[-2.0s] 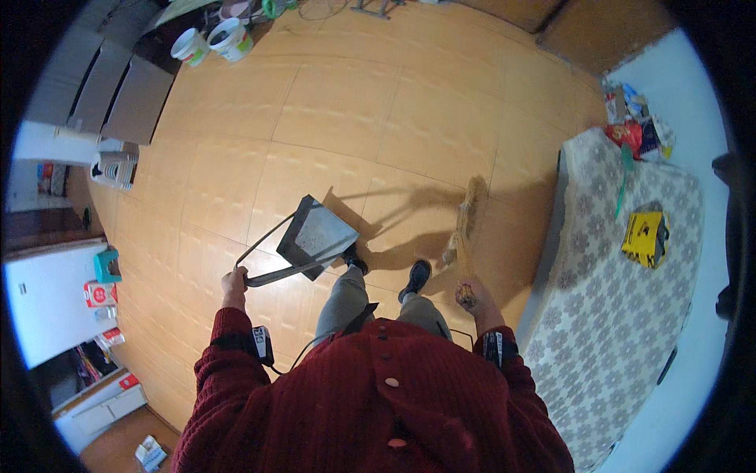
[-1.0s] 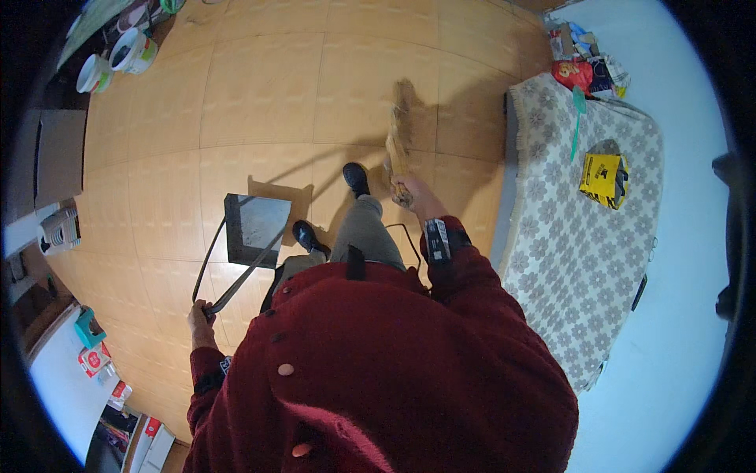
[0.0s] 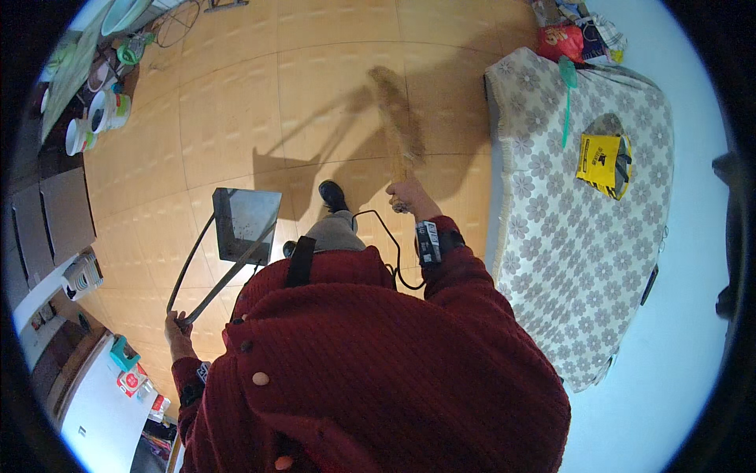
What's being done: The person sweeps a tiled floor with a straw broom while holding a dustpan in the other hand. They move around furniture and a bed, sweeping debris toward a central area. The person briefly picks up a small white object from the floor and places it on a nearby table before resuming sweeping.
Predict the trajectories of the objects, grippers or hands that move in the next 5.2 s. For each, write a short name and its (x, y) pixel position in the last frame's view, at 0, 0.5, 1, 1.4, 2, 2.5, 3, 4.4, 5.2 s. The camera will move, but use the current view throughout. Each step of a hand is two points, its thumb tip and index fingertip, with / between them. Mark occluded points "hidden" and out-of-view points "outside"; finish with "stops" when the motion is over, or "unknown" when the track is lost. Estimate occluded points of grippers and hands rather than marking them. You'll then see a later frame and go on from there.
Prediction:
straw broom: (393, 136) (421, 134) (361, 106) (373, 131) (457, 133) (482, 70) (491, 21) (364, 36) (272, 51)
long-handled metal dustpan: (242, 232) (244, 226) (241, 216) (234, 199) (230, 158) (271, 105) (330, 68) (285, 153) (285, 151)
left hand: (172, 310)/(175, 312) (176, 304)/(178, 304) (177, 284)/(179, 286) (170, 252)/(175, 256) (165, 192)/(166, 198) (170, 142)/(173, 150) (208, 102)/(210, 109) (251, 244)/(255, 248) (267, 226)/(271, 230)
right hand: (390, 193)/(391, 183) (412, 197)/(414, 193) (388, 176)/(392, 157) (362, 185)/(363, 184) (439, 193)/(448, 187) (480, 122)/(479, 118) (489, 54)/(485, 51) (445, 71)/(447, 69) (328, 43)/(336, 44)

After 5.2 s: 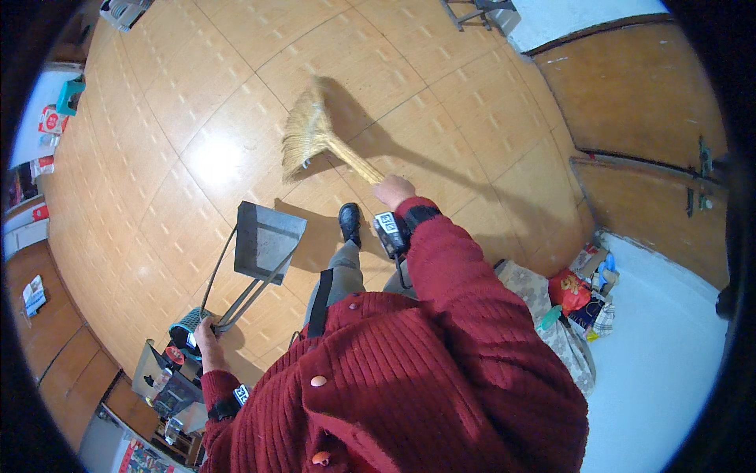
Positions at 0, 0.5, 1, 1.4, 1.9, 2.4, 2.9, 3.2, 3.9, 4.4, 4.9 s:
straw broom: (325, 138) (427, 182) (376, 188) (474, 205) (439, 211) (497, 212) (488, 236) (499, 220) (409, 139) (363, 83) (462, 88)
long-handled metal dustpan: (262, 248) (266, 248) (271, 254) (281, 261) (298, 259) (317, 256) (311, 255) (301, 255) (270, 247) (277, 214) (280, 151)
left hand: (208, 316)/(211, 321) (206, 314)/(208, 318) (207, 321)/(208, 323) (203, 326)/(204, 326) (207, 333)/(209, 330) (215, 330)/(219, 333) (210, 326)/(211, 322) (214, 313)/(216, 313) (229, 306)/(232, 311) (212, 313)/(216, 317) (178, 243)/(185, 247)
right hand: (380, 189)/(386, 189) (465, 255)/(470, 264) (430, 253)/(439, 254) (500, 268)/(504, 269) (482, 268)/(485, 270) (514, 275)/(517, 277) (514, 291)/(516, 291) (526, 287)/(531, 281) (479, 218)/(490, 229) (429, 133)/(438, 143) (524, 166)/(527, 185)

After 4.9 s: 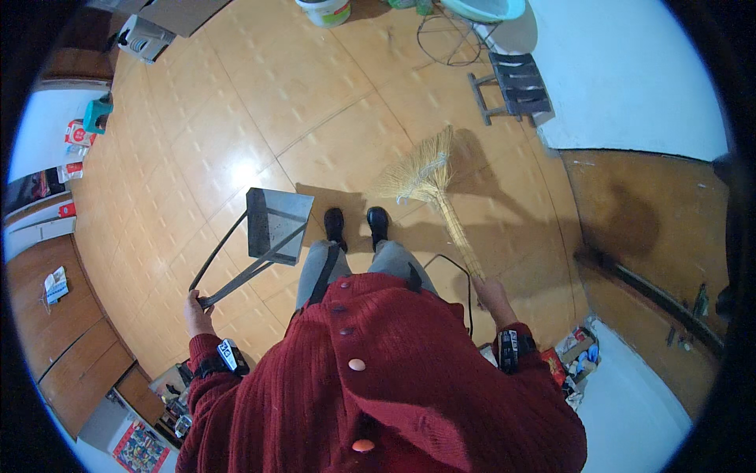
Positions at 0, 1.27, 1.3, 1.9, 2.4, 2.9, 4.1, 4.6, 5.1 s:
straw broom: (436, 190) (394, 121) (395, 121) (365, 100) (274, 79) (274, 67) (405, 152) (420, 93) (436, 195)
long-handled metal dustpan: (273, 231) (226, 152) (226, 150) (238, 152) (231, 165) (227, 165) (240, 161) (253, 163) (254, 168)
left hand: (193, 292)/(197, 293) (160, 207)/(158, 211) (160, 206)/(157, 210) (165, 203)/(165, 207) (165, 213)/(165, 217) (170, 217)/(169, 220) (172, 201)/(168, 204) (164, 192)/(162, 195) (172, 205)/(170, 210)
right hand: (476, 275)/(478, 290) (401, 203)/(402, 221) (406, 207)/(404, 225) (370, 170)/(374, 195) (300, 126)/(304, 143) (299, 125)/(303, 145) (408, 229)/(408, 248) (419, 159)/(420, 174) (434, 279)/(430, 296)

